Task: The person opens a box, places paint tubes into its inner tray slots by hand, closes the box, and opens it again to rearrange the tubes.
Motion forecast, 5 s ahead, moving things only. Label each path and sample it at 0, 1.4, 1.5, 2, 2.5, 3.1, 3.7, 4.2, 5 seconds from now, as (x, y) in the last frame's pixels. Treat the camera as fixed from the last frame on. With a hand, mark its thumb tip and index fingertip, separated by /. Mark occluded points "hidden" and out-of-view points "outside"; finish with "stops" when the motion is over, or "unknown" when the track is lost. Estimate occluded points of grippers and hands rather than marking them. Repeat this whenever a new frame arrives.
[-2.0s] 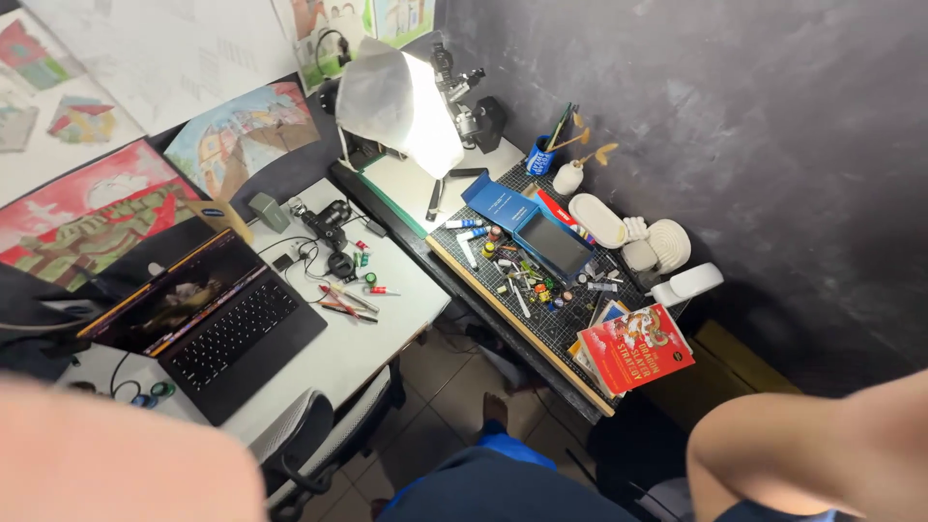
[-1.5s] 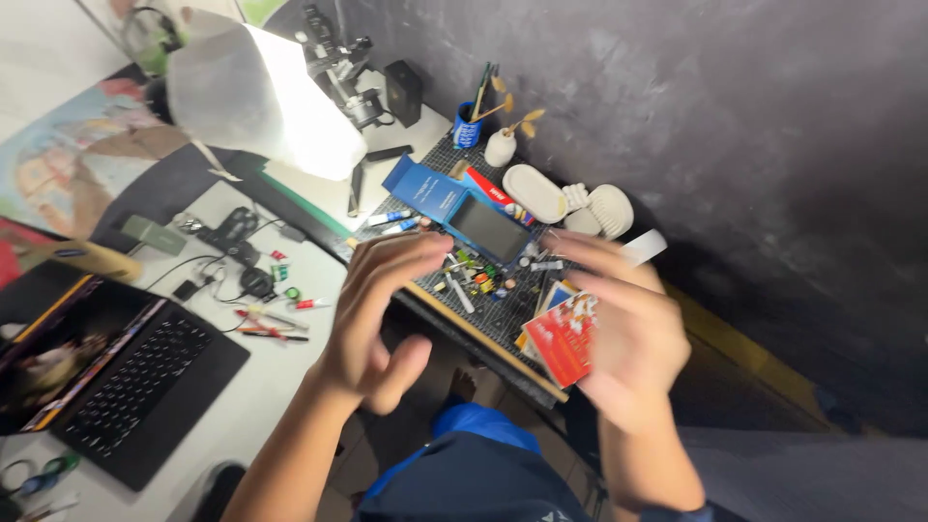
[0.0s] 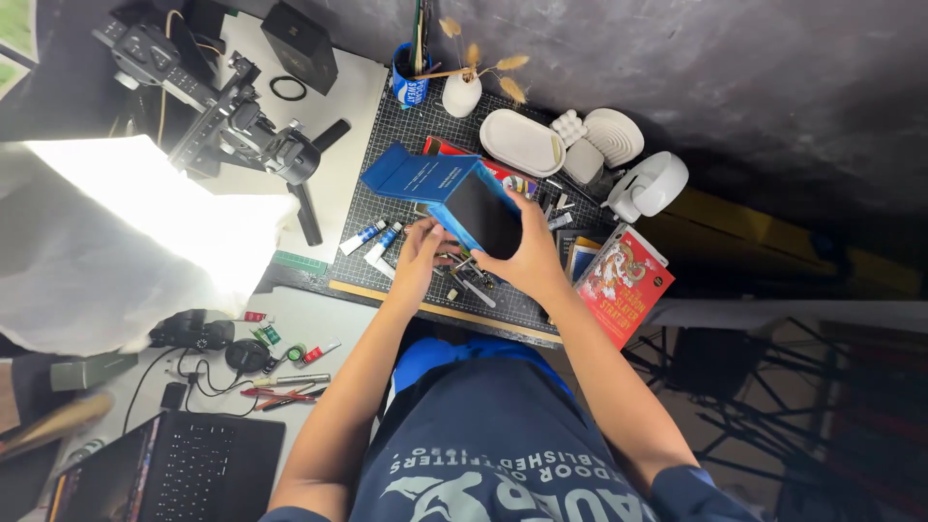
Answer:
blue box with hinged lid: (473, 207) (495, 213) (501, 213) (510, 211) (508, 214) (505, 200) (497, 213) (567, 190) (612, 202)
paint tube with blue label: (362, 236) (472, 196) (473, 194) (473, 193) (471, 204) (494, 205) (486, 222) (583, 189) (565, 180)
left hand: (433, 227)/(443, 225) (479, 205)/(471, 199) (482, 201)/(473, 197) (477, 198)/(469, 197) (484, 207)/(470, 211) (500, 222)/(483, 217) (458, 222)/(458, 195) (507, 208)/(504, 163) (551, 240)/(541, 200)
right hand: (477, 254)/(508, 190) (509, 248)/(514, 181) (509, 250)/(518, 181) (510, 255)/(528, 186) (504, 256)/(524, 190) (501, 246)/(514, 209) (505, 253)/(516, 224) (587, 227)/(611, 210) (581, 204)/(588, 215)

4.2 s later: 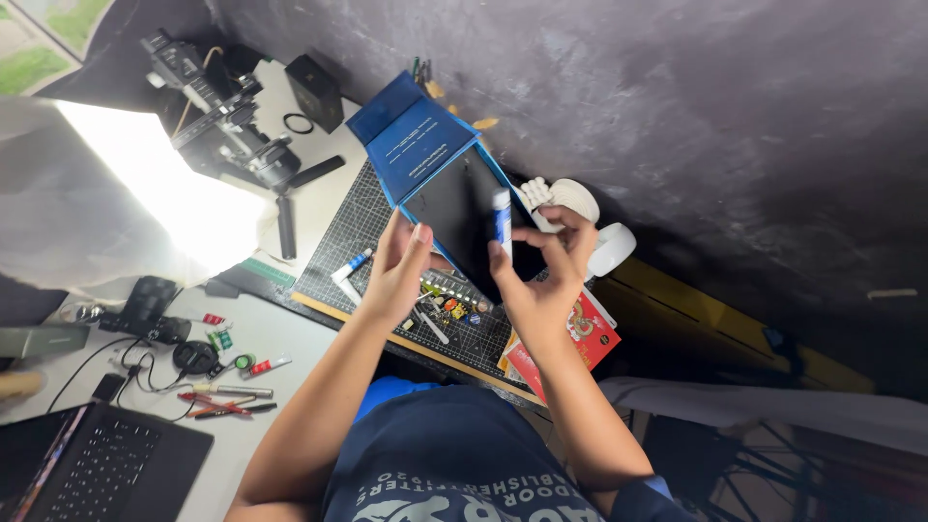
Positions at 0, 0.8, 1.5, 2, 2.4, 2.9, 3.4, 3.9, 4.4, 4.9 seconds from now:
blue box with hinged lid: (452, 206) (492, 224) (474, 222) (485, 261) (493, 272) (489, 278) (466, 281) (424, 287) (381, 278) (347, 289)
paint tube with blue label: (502, 225) (491, 215) (469, 216) (475, 231) (484, 236) (489, 238) (462, 238) (411, 246) (362, 239) (320, 256)
left hand: (426, 228)/(437, 196) (473, 268)/(469, 232) (458, 267)/(451, 234) (469, 251)/(457, 212) (478, 256)/(472, 220) (469, 265)/(460, 209) (448, 253)/(443, 214) (396, 253)/(397, 226) (344, 252)/(345, 229) (312, 265)/(318, 248)
right hand: (488, 250)/(508, 236) (479, 227)/(490, 239) (476, 211)/(479, 230) (511, 216)/(503, 202) (523, 222)/(521, 217) (514, 248)/(517, 221) (487, 245)/(484, 223) (433, 251)/(424, 229) (413, 241)/(402, 202) (398, 315)/(395, 279)

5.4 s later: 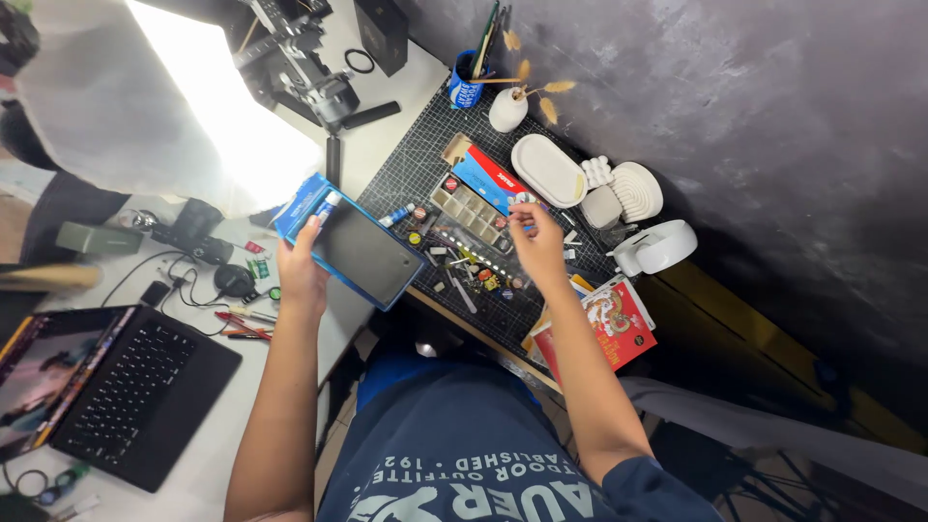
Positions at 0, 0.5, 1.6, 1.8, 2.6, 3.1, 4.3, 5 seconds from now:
blue box with hinged lid: (352, 246) (383, 288) (400, 279) (394, 283) (388, 282) (409, 273) (351, 301) (386, 301)
paint tube with blue label: (322, 212) (347, 269) (355, 276) (356, 277) (350, 272) (368, 262) (307, 293) (350, 290)
clear plastic slotted tray: (478, 255) (512, 265) (409, 352) (465, 273) (433, 313) (436, 306) (532, 258) (532, 258)
left hand: (312, 221)/(308, 206) (340, 281)/(332, 262) (336, 303)/(365, 269) (357, 296)/(338, 274) (327, 299)/(341, 269) (333, 301)/(356, 265) (297, 315)/(292, 299) (323, 320)/(333, 296)
right hand: (508, 223)/(507, 210) (499, 279)/(517, 222) (481, 329)/(480, 258) (510, 292)/(526, 223) (490, 326)/(506, 252) (491, 330)/(499, 252) (459, 234)/(467, 200) (417, 212)/(409, 202)

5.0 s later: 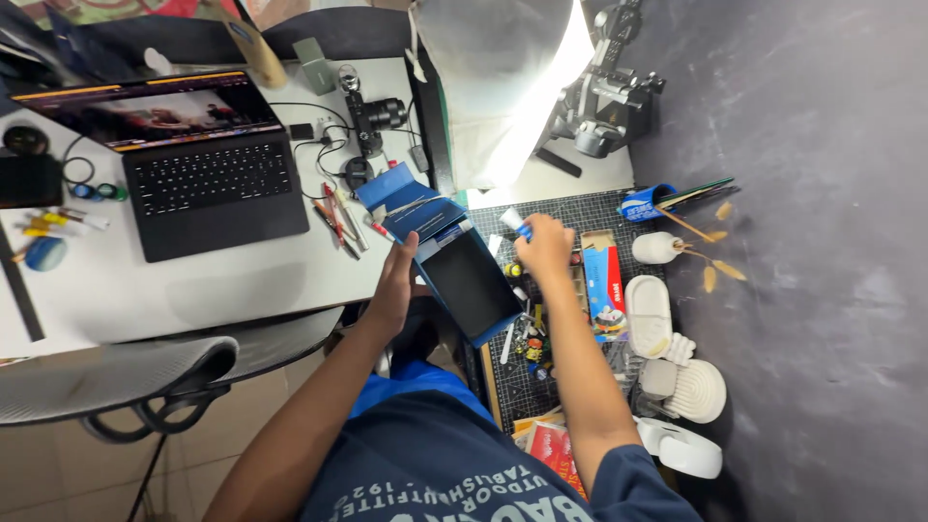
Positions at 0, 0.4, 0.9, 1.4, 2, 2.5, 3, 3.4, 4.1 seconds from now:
blue box with hinged lid: (458, 271) (448, 218) (461, 228) (437, 220) (434, 243) (431, 247) (415, 240) (420, 237) (390, 218)
paint tube with blue label: (444, 238) (448, 211) (446, 206) (426, 202) (416, 198) (415, 204) (410, 199) (412, 189) (366, 200)
paint tube with blue label: (519, 225) (474, 219) (439, 215) (414, 210) (421, 209) (417, 215) (411, 207) (404, 204) (368, 213)
white paint tube: (493, 246) hidden hidden hidden hidden hidden (481, 233) (497, 219) (389, 213)
left hand: (410, 237)/(426, 229) (414, 231)/(430, 211) (430, 253)/(426, 210) (416, 234)/(411, 203) (412, 219)/(412, 201) (414, 219)/(386, 190) (404, 222)/(377, 190) (403, 224)/(375, 178) (368, 236)/(332, 209)
right hand: (523, 237)/(525, 225) (464, 234)/(493, 221) (428, 227)/(462, 218) (435, 228)/(463, 206) (600, 277)/(601, 258) (515, 246)/(517, 235) (474, 241)/(490, 226) (505, 216)/(508, 212) (380, 233)/(415, 193)

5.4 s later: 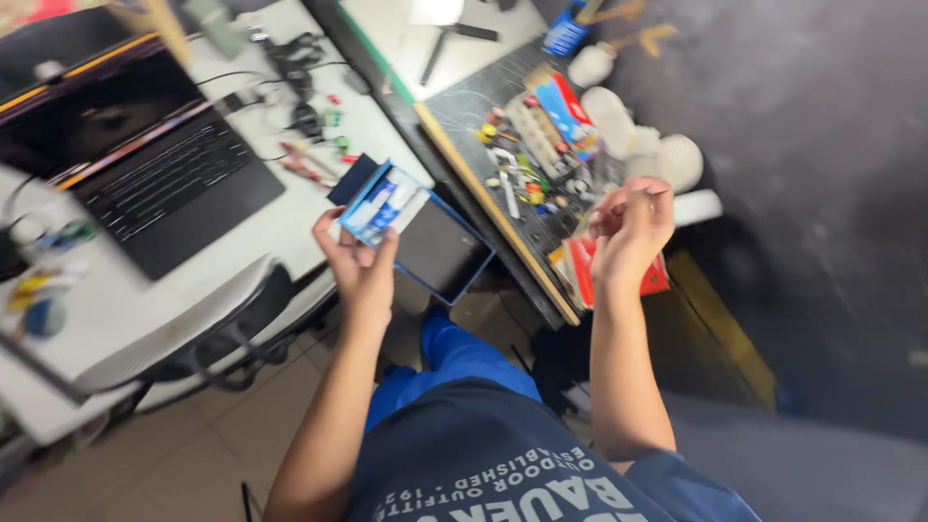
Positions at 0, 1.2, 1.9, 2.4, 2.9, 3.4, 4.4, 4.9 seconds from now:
blue box with hinged lid: (416, 232) (571, 138) (542, 86) (490, 90) (478, 121) (460, 150) (507, 183) (397, 216)
paint tube with blue label: (376, 200) (549, 96) (518, 51) (460, 57) (448, 92) (432, 121) (487, 152) (356, 191)
paint tube with blue label: (386, 213) (551, 114) (522, 68) (467, 76) (454, 109) (437, 137) (488, 167) (367, 206)
white paint tube: (409, 210) (567, 118) (536, 72) (479, 76) (468, 110) (451, 137) (503, 169) (385, 199)
clear plastic slotted tray: hidden (619, 182) (646, 116) stops
red and blue paint carton: (566, 113) (566, 113) (566, 113) (554, 127) (572, 79) (540, 77) stops
left hand: (394, 231)/(344, 209) (554, 132)/(527, 94) (525, 87)/(495, 56) (472, 94)/(440, 66) (462, 123)/(426, 95) (445, 149)/(409, 125) (491, 183)/(461, 153) (377, 222)/(328, 204)
right hand: (629, 184)/(631, 187) (621, 206)/(663, 173) (631, 155)/(661, 119) (579, 147)/(598, 121) (608, 76)/(626, 59) (578, 159)/(577, 157) (659, 207)/(653, 217) (486, 215)/(488, 220)

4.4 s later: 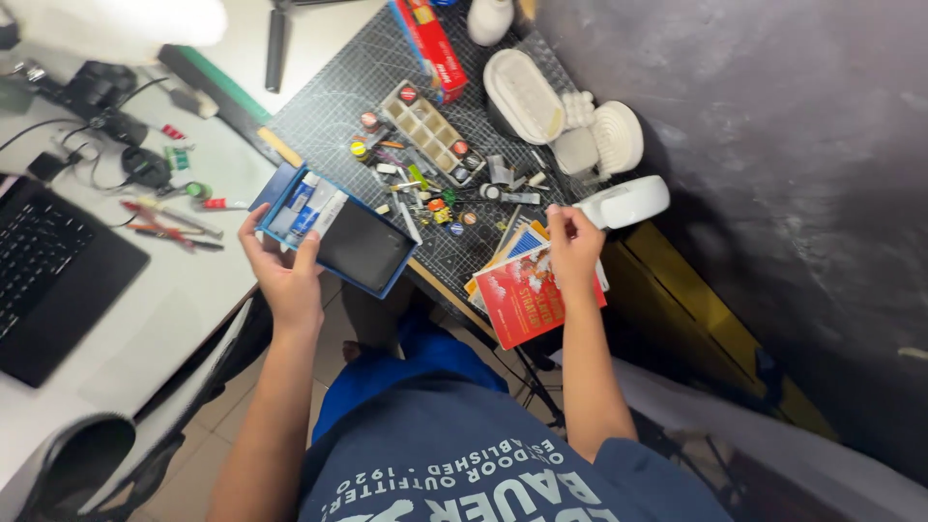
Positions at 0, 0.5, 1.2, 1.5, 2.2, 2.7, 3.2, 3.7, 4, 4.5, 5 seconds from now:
blue box with hinged lid: (339, 229) (181, 318) outside outside outside outside outside outside outside outside outside
paint tube with blue label: (300, 199) (108, 306) outside outside outside outside outside outside outside outside outside
paint tube with blue label: (307, 216) (132, 318) outside outside outside outside outside outside outside outside outside
white paint tube: (329, 213) (157, 303) outside outside outside outside outside outside outside outside outside
left hand: (314, 238)/(265, 208) (150, 336)/(73, 332) outside outside outside outside outside outside outside outside outside
right hand: (551, 211)/(548, 221) (318, 277)/(326, 278) (142, 273)/(135, 266) (83, 210)/(102, 213) (1, 99)/(8, 106) outside outside outside (11, 95)/(7, 85) (75, 158)/(61, 140) (10, 128)/outside

